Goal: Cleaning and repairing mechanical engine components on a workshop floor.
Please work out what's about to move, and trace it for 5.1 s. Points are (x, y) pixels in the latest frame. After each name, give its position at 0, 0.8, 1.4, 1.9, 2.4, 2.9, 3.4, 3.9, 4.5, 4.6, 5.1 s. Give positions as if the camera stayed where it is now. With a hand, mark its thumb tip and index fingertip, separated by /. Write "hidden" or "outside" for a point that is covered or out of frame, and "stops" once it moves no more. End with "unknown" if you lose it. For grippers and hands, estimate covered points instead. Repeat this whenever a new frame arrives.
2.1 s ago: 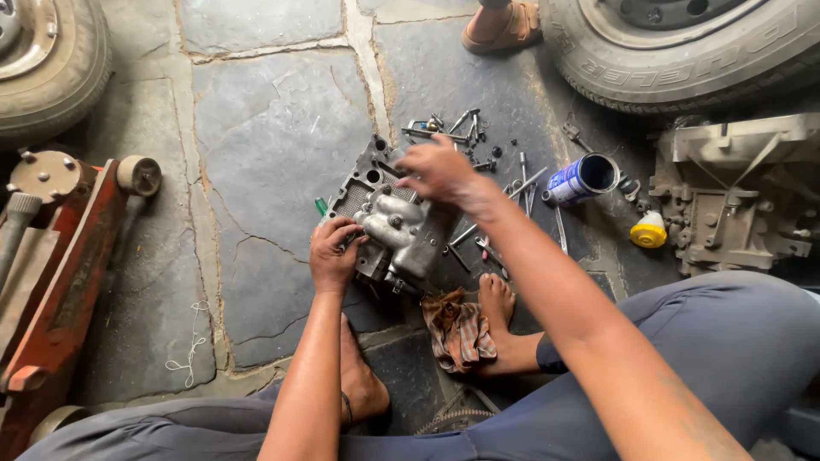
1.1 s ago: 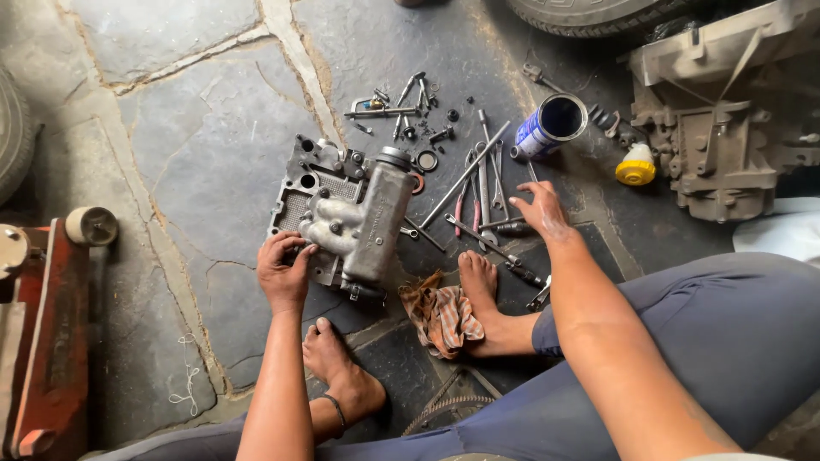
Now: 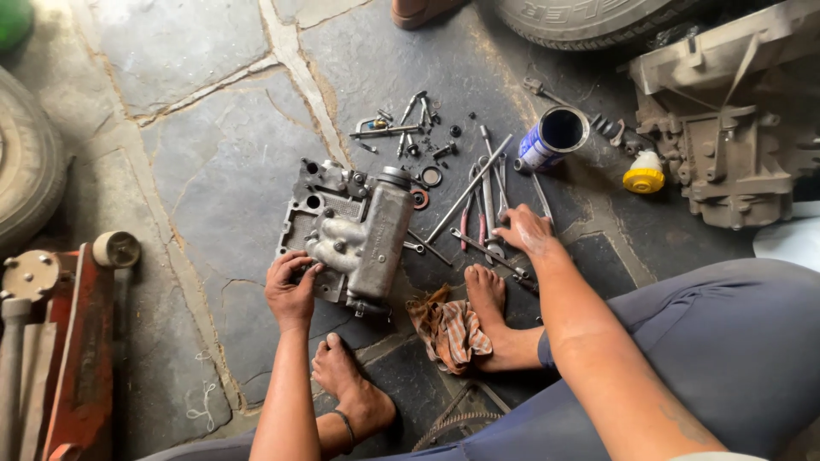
T-handle socket wrench: (497, 179) (538, 196) (547, 223) (503, 313) (490, 286) (548, 224) (471, 349) (530, 322) (423, 222) (417, 209) (509, 234)
orange striped rag: (448, 332) (448, 332) (453, 342) (483, 278) (494, 288) (490, 325) (486, 307) (522, 334) (479, 339) (478, 345) (558, 275)
left hand: (320, 267)/(310, 261) (309, 265)/(294, 266) (447, 327)/(448, 318) (478, 263)/(500, 259) (490, 272)/(498, 261) (494, 301)/(499, 293) (470, 272)/(476, 259) (521, 313)/(528, 280) (432, 271)/(459, 254) (429, 269)/(463, 256) (487, 304)/(496, 284)
right hand: (495, 232)/(505, 219) (561, 165)/(552, 161) (614, 142)/(610, 160) (485, 230)/(475, 233) (494, 197)/(480, 188) (586, 121)/(573, 109) (453, 269)/(436, 251) (518, 216)/(510, 201) (517, 272)/(492, 231) (494, 316)/(466, 286) (617, 183)/(575, 152)

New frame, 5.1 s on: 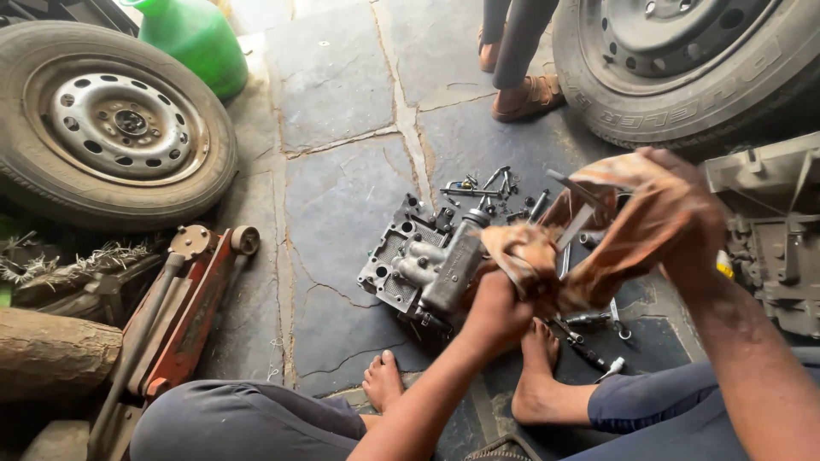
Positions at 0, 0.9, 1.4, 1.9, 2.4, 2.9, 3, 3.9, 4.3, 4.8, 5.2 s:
T-handle socket wrench: (570, 233) (527, 229) (550, 253) (624, 241) (674, 226) (645, 222) (644, 225) (634, 227) (635, 227) (665, 217) (701, 217)
orange striped rag: (602, 237) (572, 257) (536, 273) (537, 304) (548, 269) (548, 269) (548, 269) (548, 269) (548, 269) (548, 269) (517, 307)
left hand: (543, 287)/(553, 271) (512, 262)/(517, 250) (532, 268)/(539, 256) (530, 328)/(540, 319) (542, 337)/(545, 288) (537, 287)/(566, 290) (544, 287)/(577, 297) (579, 334)/(571, 296) (569, 320)/(574, 302) (545, 321)/(552, 290) (499, 368)/(498, 345)
right hand: (662, 205)/(631, 182) (614, 219)/(606, 205) (588, 243)/(548, 215) (711, 171)/(691, 165) (810, 156)/(788, 155) (734, 165)/(721, 134) (729, 165)/(715, 135) (715, 165)/(696, 134) (706, 167)/(683, 136) (761, 154)/(734, 138) outside/(795, 133)

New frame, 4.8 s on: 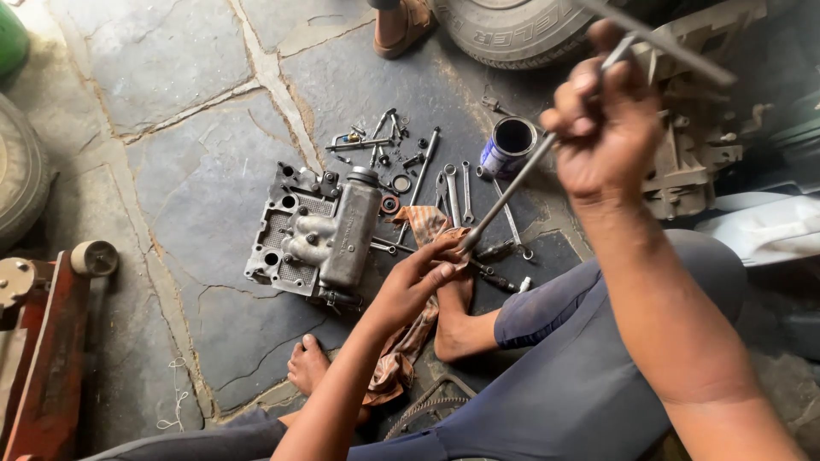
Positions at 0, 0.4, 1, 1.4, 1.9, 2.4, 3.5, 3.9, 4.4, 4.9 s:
T-handle socket wrench: (541, 151) (574, 145) (555, 149) (502, 162) (334, 215) (283, 231) (354, 202) (302, 225) (324, 212) (317, 218)
orange striped rag: (410, 327) (435, 261) (383, 454) (388, 382) (353, 372) stops
left hand: (454, 278)/(456, 243) (433, 322)/(428, 300) (343, 423)/(358, 405) (373, 375)/(376, 360) (319, 265)/(316, 252) (333, 244)/(307, 230) (323, 232)/(311, 232) (323, 238)/(307, 230) (315, 236)/(309, 226) (320, 242)/(308, 224)
right hand: (617, 65)/(592, 51) (676, 60)/(646, 36) (645, 69)/(622, 71) (580, 98)/(552, 91) (406, 144)/(347, 158) (329, 183)/(305, 186) (388, 163)/(366, 164) (362, 178)/(326, 184) (333, 186)/(302, 195) (317, 193)/(293, 200)

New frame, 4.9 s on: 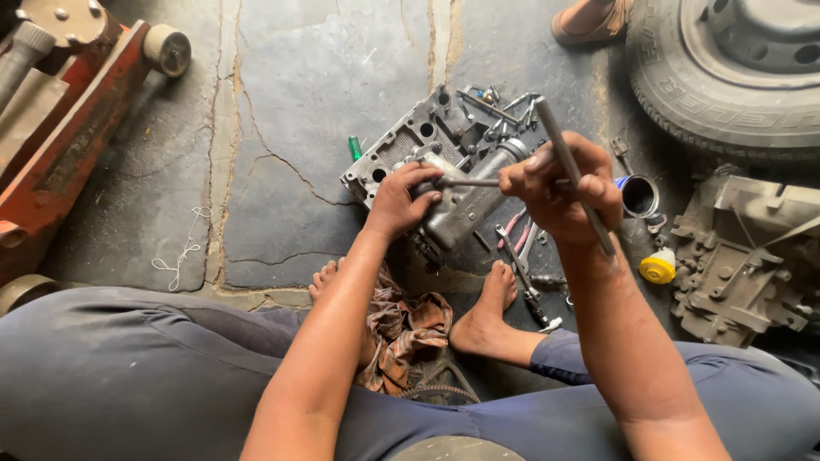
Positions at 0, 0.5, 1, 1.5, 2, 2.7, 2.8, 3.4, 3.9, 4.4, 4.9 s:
T-handle socket wrench: (493, 183) (495, 179) (498, 172) (484, 181) (503, 201) (496, 202) (497, 190) (476, 188) (465, 167) (471, 198) (510, 173)
cylinder head with intake manifold: (433, 173) (433, 173) (433, 173) (433, 173) (433, 173) (438, 201) (443, 205) (555, 201) stops
left hand: (437, 196)/(439, 173) (460, 211)/(439, 166) (458, 206)/(432, 163) (428, 177)/(414, 151) (382, 190)/(373, 175) (354, 183)/(344, 176) (372, 190)/(361, 179) (446, 190)/(443, 165) (444, 182)/(451, 155) (440, 182)/(451, 163) (455, 170)/(504, 129)
right hand: (596, 182)/(542, 165) (571, 185)/(529, 174) (552, 165)/(527, 127) (501, 167)/(505, 159) (497, 172)/(497, 175) (503, 186)/(484, 170) (504, 189)/(488, 168) (484, 174)/(519, 165) (532, 170)/(535, 134) (536, 166)/(520, 163) (530, 188)/(529, 147)

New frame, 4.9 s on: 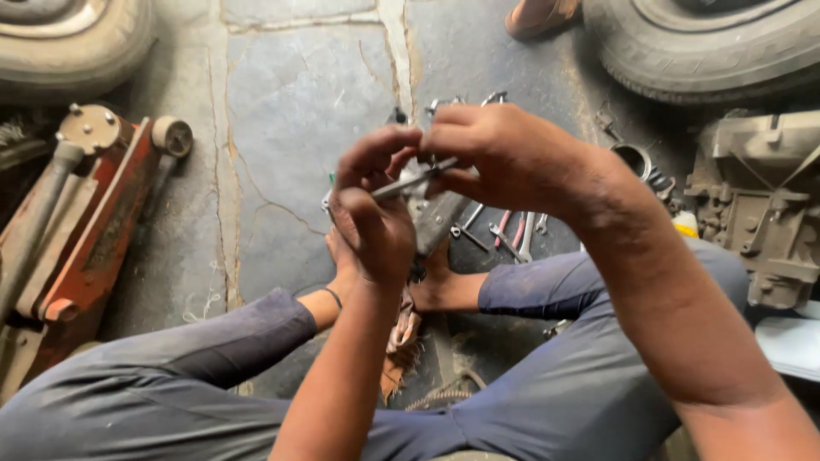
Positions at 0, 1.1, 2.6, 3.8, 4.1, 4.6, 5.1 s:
T-handle socket wrench: (407, 183) (419, 178) (391, 151) (408, 133) (399, 137) (423, 109) (416, 108)
left hand: (343, 195)/(393, 147) (387, 115)/(444, 132) (411, 158)/(420, 153) (353, 115)/(388, 73) (351, 72)/(402, 81) (403, 39)/(463, 94) (409, 152)/(417, 145)
right hand: (436, 190)/(422, 156) (427, 215)/(421, 208) (431, 124)/(419, 121) (427, 156)/(403, 139) (416, 172)/(394, 146) (420, 121)/(412, 118) (447, 54)/(411, 48)

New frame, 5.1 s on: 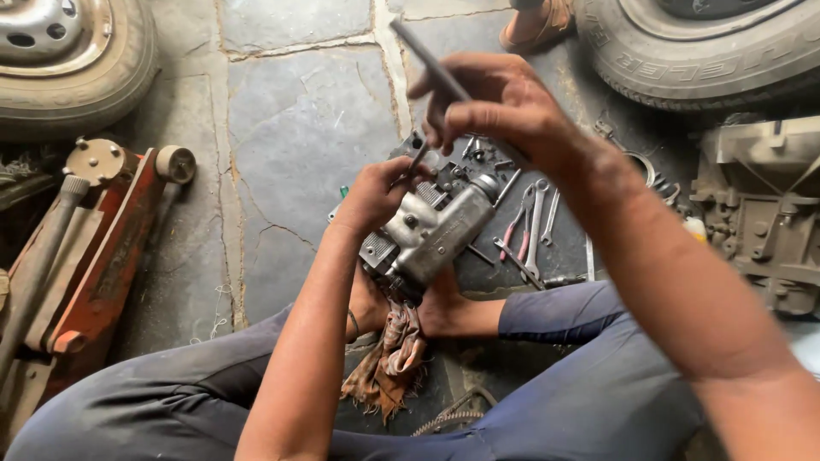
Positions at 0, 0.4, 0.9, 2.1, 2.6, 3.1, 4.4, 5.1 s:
T-handle socket wrench: (425, 143) (348, 205) (364, 214) (381, 239) (384, 247) (345, 218) (358, 254) (350, 242)
left hand: (417, 180)/(424, 172) (378, 214)/(381, 203) (365, 214)/(367, 209) (343, 200)/(371, 193) (352, 186)/(397, 202) (320, 155)/(368, 184) (372, 235)/(371, 225) (351, 230)/(349, 212)
right hand: (464, 107)/(424, 96) (364, 191)/(366, 186) (377, 215)/(361, 214) (403, 264)/(373, 242) (390, 285)/(390, 257) (341, 255)/(336, 239) (353, 255)/(357, 251) (373, 252)/(362, 240)

